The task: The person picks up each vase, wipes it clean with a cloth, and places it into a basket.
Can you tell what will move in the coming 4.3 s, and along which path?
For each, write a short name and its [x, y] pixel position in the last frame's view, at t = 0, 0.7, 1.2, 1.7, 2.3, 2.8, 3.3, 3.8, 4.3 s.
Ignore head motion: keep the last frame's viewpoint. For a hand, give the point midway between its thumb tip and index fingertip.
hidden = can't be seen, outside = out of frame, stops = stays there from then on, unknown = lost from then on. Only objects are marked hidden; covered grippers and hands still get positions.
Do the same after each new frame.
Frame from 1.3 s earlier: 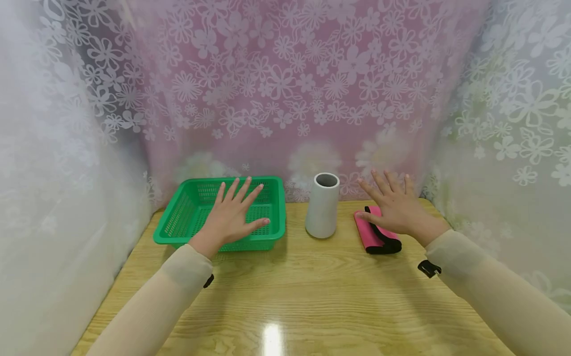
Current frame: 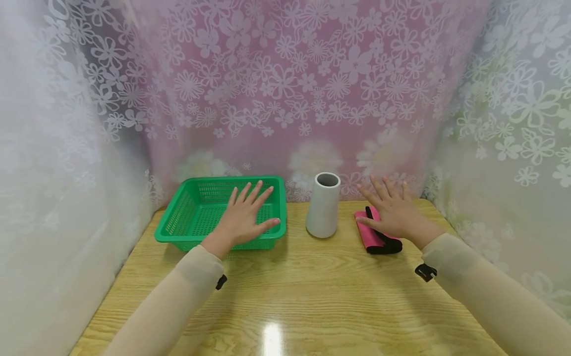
left hand: [281, 203] [289, 202] [296, 200] [301, 199] [309, 192] [319, 185] [323, 180] [327, 180] [328, 184]

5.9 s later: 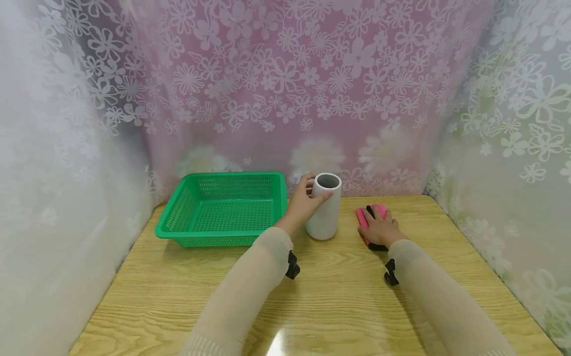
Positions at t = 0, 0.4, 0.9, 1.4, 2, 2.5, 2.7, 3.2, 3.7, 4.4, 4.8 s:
white ceramic vase: [324, 209] [322, 214] [318, 221] [316, 227] stops
pink cloth with black trim: [376, 226] [376, 226] [376, 226] [376, 226] [376, 226] [375, 227] [376, 226] [377, 228] [381, 223] [375, 216] [370, 211]
left hand: [330, 182] [328, 188] [324, 196] [323, 201] stops
right hand: [366, 217] [367, 217] [368, 216] [367, 216] [368, 217] [370, 217] [371, 221] [369, 220] [374, 213] [367, 197] [361, 191]

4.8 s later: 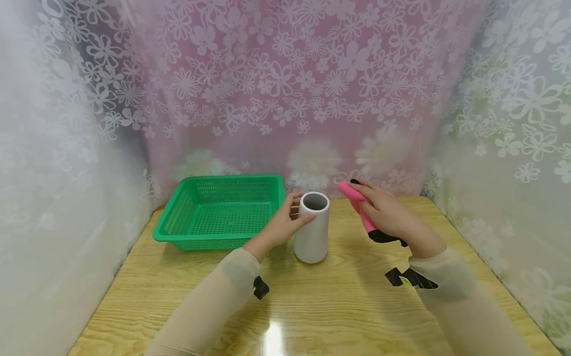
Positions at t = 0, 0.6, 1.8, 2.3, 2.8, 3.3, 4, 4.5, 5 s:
pink cloth with black trim: [365, 212] [347, 207] [327, 211] [327, 214] [328, 215] [328, 216] [329, 226] [328, 233] [328, 241]
right hand: [357, 192] [347, 188] [329, 200] [331, 203] [333, 205] [336, 205] [338, 211] [338, 214] [337, 217]

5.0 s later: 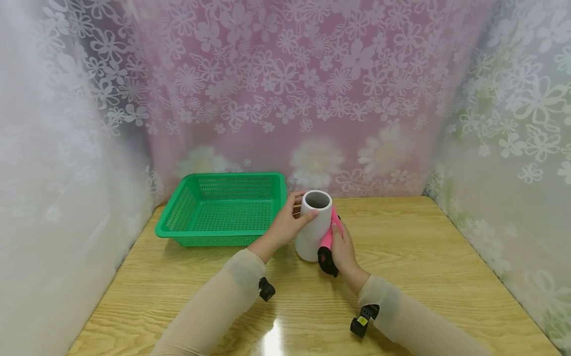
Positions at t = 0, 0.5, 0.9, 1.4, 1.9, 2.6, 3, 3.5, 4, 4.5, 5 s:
pink cloth with black trim: [330, 240] [331, 246] [334, 247] [344, 241] [353, 225] [349, 212] [344, 206] [335, 206] [328, 208] [330, 211] [332, 215]
right hand: [339, 217] [339, 225] [340, 227] [350, 220] [361, 201] [360, 187] [353, 186] [339, 196] [332, 203] [334, 205] [338, 204]

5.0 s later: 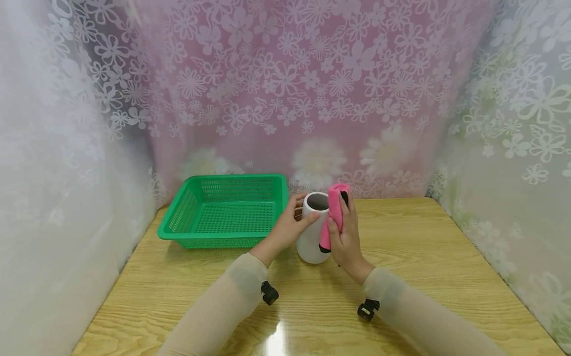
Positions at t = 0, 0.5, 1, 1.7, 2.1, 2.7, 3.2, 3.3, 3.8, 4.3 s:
pink cloth with black trim: [334, 217] [334, 224] [333, 234] [332, 246] [333, 248] [337, 249] [342, 242] [344, 238] [349, 224] [349, 216]
right hand: [340, 205] [342, 208] [343, 212] [342, 221] [342, 222] [341, 224] [346, 216] [347, 214] [357, 199] [360, 190]

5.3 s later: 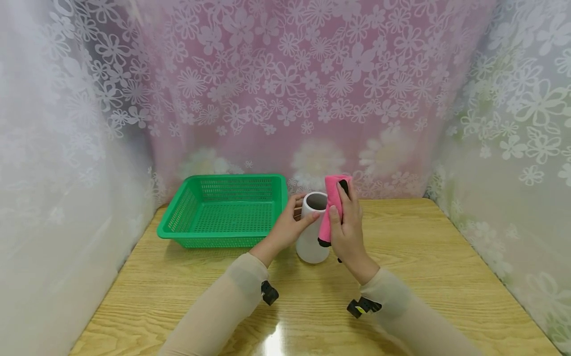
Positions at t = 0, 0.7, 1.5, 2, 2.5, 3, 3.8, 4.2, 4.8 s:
pink cloth with black trim: [333, 210] [329, 210] [331, 213] [331, 215] [331, 227] [331, 235] [332, 245] stops
right hand: [341, 195] [336, 196] [342, 198] [343, 199] [343, 207] [343, 212] [345, 224] stops

